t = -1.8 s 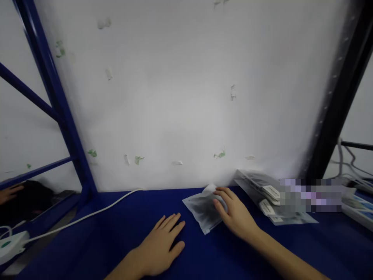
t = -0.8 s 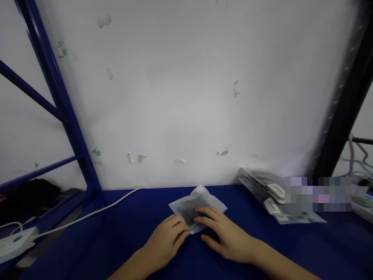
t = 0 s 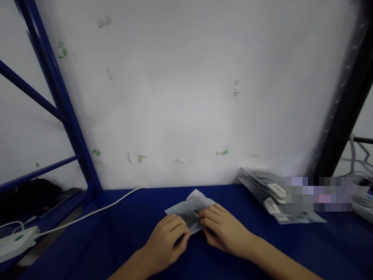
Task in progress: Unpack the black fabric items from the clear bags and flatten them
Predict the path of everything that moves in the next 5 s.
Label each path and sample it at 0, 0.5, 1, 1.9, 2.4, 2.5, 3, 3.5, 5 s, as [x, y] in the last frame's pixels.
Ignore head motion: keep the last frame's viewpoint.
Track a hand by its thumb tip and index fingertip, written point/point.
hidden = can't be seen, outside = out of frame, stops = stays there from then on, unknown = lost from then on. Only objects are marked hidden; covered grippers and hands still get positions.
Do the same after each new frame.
clear plastic zip bag: [192, 210] [192, 211] [189, 208] [185, 215] [194, 222] [195, 223] [195, 226] [195, 228] [137, 215]
black fabric garment: [192, 214] [188, 215] [188, 212] [185, 222] [197, 231] [199, 233] [206, 235] [212, 235] [198, 223]
left hand: [187, 233]/[191, 239] [182, 229]/[185, 236] [180, 223]/[185, 229] [188, 241]/[191, 248] [184, 238]/[187, 212] [186, 242]/[189, 214] [188, 249]/[193, 221] [190, 252]/[193, 223] [180, 241]/[188, 215]
right hand: [206, 227]/[201, 231] [220, 203]/[216, 206] [207, 221]/[199, 219] [205, 238]/[189, 220] [202, 255]/[188, 224] [201, 256]/[189, 226] [219, 249]/[207, 248] [228, 245]/[223, 238] [210, 221]/[209, 219]

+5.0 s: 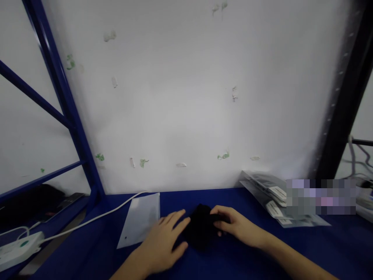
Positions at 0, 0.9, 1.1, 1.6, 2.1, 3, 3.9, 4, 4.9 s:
black fabric garment: [201, 227] [201, 219] [199, 216] [203, 215] [207, 217] [209, 218] [208, 240] [208, 242] [204, 225]
left hand: [183, 245]/[191, 219] [176, 244]/[196, 229] [178, 229]/[182, 217] [177, 228]/[180, 234] [177, 227]/[183, 218] [178, 221]/[180, 210] [181, 225]/[185, 235] [181, 225]/[180, 246] [183, 242]/[184, 219]
right hand: [213, 225]/[212, 223] [215, 228]/[207, 225] [222, 220]/[218, 222] [232, 208]/[224, 207] [227, 207]/[223, 207] [221, 258]/[208, 254] [220, 252]/[228, 266] [218, 228]/[227, 238] [237, 226]/[228, 208]

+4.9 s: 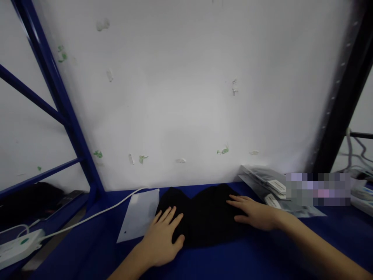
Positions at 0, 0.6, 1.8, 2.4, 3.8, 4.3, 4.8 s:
black fabric garment: [204, 219] [198, 207] stops
clear plastic zip bag: [266, 180] [261, 178] [200, 218] [210, 245] [230, 237] [219, 244] [202, 241]
black fabric garment: hidden hidden [201, 221] [210, 251] [228, 242] [221, 250] [204, 245]
left hand: [183, 236]/[184, 213] [185, 236]/[187, 215] [175, 208]/[182, 209] [199, 231]/[201, 237] [197, 254]/[203, 256] unknown
right hand: [235, 219]/[226, 202] [260, 181]/[271, 173] [214, 220]/[203, 209] [208, 235]/[212, 243] [227, 205]/[225, 210] [223, 221]/[224, 225] [215, 212]/[213, 213]

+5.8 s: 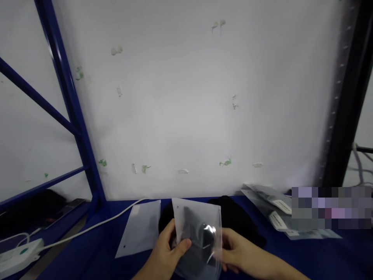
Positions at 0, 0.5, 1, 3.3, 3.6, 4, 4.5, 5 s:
clear plastic zip bag: [197, 237] [193, 237] [153, 221] [139, 217] [137, 225] stops
black fabric garment: [200, 241] [213, 236] [216, 227] hidden [211, 231] [202, 235] [196, 239] [201, 231]
left hand: [191, 237]/[191, 219] [184, 227]/[180, 215] [144, 200]/[144, 198] [156, 231]/[156, 218] [162, 223]/[165, 206] [198, 260]/[206, 239] [199, 258]/[203, 231] [193, 240]/[197, 232]
right hand: [208, 255]/[202, 249] [213, 232]/[212, 232] [221, 214]/[216, 209] unknown

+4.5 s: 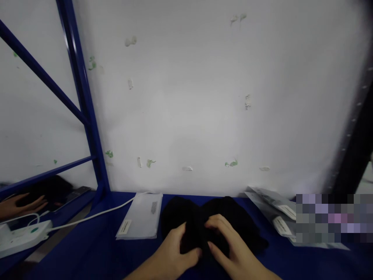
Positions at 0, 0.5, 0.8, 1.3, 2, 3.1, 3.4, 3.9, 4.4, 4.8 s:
black fabric garment: [199, 234] [205, 227] [208, 228] [216, 232] [209, 232] [206, 231] [207, 231] stops
left hand: [202, 252]/[206, 228] [197, 235]/[200, 228] [173, 209]/[176, 203] [191, 261]/[206, 239] [181, 233]/[175, 247] [176, 220]/[180, 211] [171, 224]/[183, 213] [181, 229]/[186, 230] [175, 218]/[174, 194] [184, 239]/[189, 220]
right hand: [210, 245]/[205, 228] [218, 238]/[207, 222] [233, 214]/[226, 202] [233, 215]/[231, 200] [234, 217]/[231, 214] [231, 220]/[228, 221] [236, 222]/[234, 226] [233, 228]/[238, 239] [232, 246]/[219, 219] [234, 258]/[220, 219]

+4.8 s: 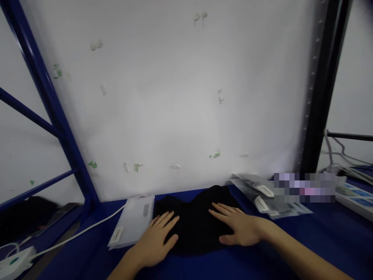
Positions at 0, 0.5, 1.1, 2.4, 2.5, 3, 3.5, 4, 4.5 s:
clear bag with black fabric inside: [255, 185] [252, 184] [257, 171] [184, 270] [185, 268] [197, 241] [182, 223] [193, 215] [205, 230]
left hand: [177, 236]/[181, 217] [177, 236]/[180, 218] [176, 237]/[181, 220] [180, 232]/[184, 242] [182, 237]/[187, 247] [190, 249]/[190, 245] [173, 217]/[176, 206] [181, 247]/[165, 205] [174, 230]/[175, 203]
right hand: [223, 244]/[209, 210] [251, 189]/[252, 182] [267, 173]/[261, 170] outside outside [210, 222]/[200, 213] [205, 254]/[193, 251] [222, 217]/[217, 219] [212, 208]/[211, 217]

